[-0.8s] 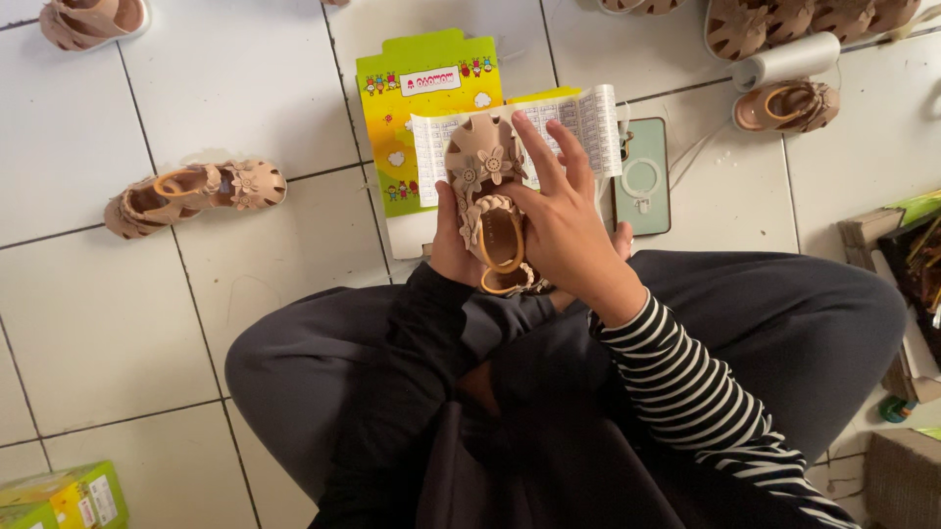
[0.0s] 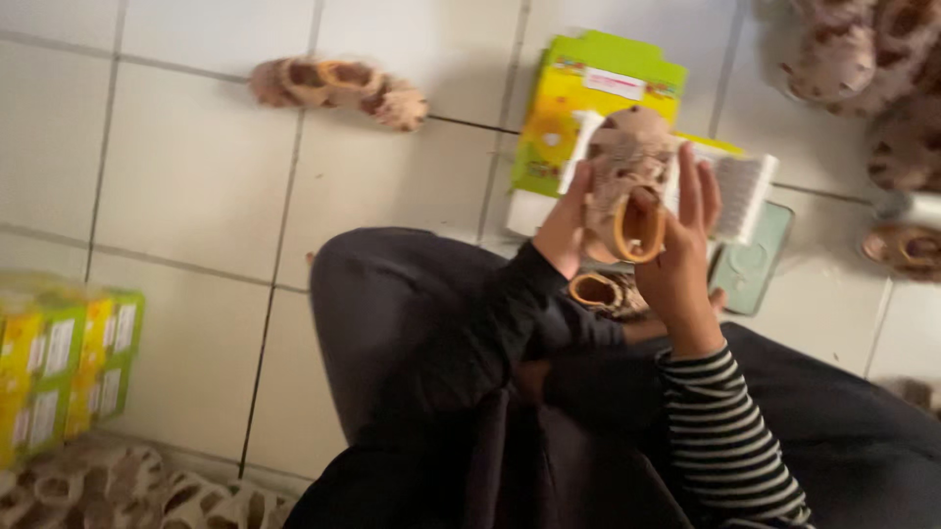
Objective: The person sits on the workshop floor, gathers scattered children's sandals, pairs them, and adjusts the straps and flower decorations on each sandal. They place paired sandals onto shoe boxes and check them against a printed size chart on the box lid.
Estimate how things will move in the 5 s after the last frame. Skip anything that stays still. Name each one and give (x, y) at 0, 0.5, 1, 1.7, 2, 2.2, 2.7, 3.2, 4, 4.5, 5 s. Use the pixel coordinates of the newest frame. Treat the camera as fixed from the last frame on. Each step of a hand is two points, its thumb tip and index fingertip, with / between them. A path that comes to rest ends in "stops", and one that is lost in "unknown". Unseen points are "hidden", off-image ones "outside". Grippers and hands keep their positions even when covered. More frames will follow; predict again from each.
tan child's sandal with flower decorations: (629, 179) (398, 114) (277, 139) (292, 138) stops
tan child's sandal with flower decorations: (607, 292) (607, 292) (602, 287) (595, 280) (593, 277) (606, 281) (624, 214) (626, 203) (632, 179) (569, 156) (577, 160)
left hand: (579, 163)/(629, 162) (363, 140)/(404, 110) (229, 199)/(246, 175) (346, 104)/(372, 72) (522, 128)/(538, 111) (562, 177)/(569, 196) (559, 183)/(618, 189) (596, 194)/(624, 173) (599, 213)/(566, 158) (526, 171)/(578, 158) (533, 170)/(584, 161)
right hand: (626, 219)/(627, 190) (512, 194)/(518, 94) (311, 158)/(305, 144) (576, 277)/(595, 283) (598, 294)/(602, 286) (625, 301)/(619, 284) (657, 283)/(655, 267) (663, 265)/(680, 227) (697, 213)/(694, 196) (651, 215)/(661, 199) (650, 214)/(657, 201)

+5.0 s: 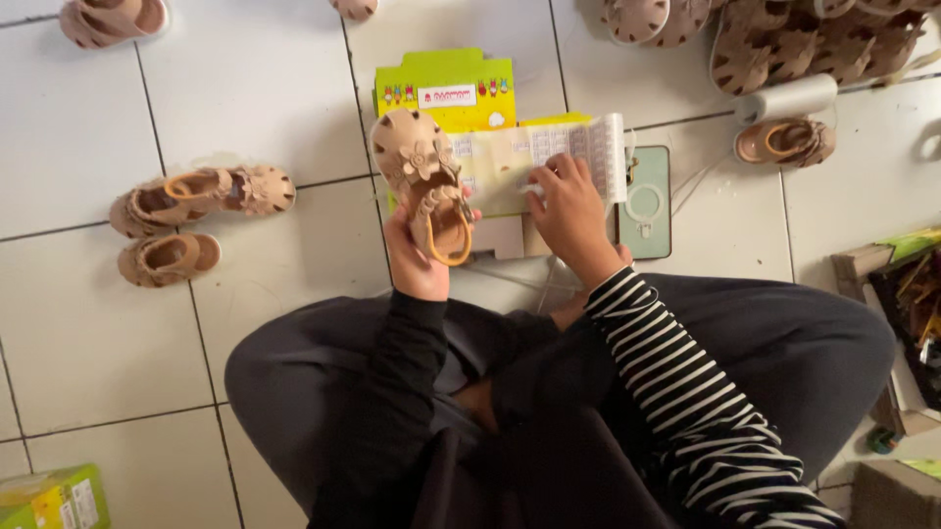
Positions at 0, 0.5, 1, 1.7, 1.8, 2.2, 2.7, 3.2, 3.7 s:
tan child's sandal with flower decorations: (423, 184) (440, 186) (454, 190) (483, 197) (487, 198) (497, 204) (491, 205) (496, 208) (498, 202)
left hand: (395, 204)/(442, 176) (410, 208)/(448, 179) (424, 208)/(465, 185) (449, 209)/(491, 193) (454, 208)/(491, 193) (469, 216)/(498, 200) (494, 237)/(489, 204) (467, 224)/(501, 203) (468, 220)/(504, 203)
right hand: (531, 196)/(532, 182) (530, 196)/(533, 178) (530, 195)/(536, 172) (537, 214)/(526, 188) (544, 217)/(519, 197) (543, 221)/(518, 211) (529, 221)/(522, 215) (527, 219)/(522, 211) (542, 216)/(532, 211)

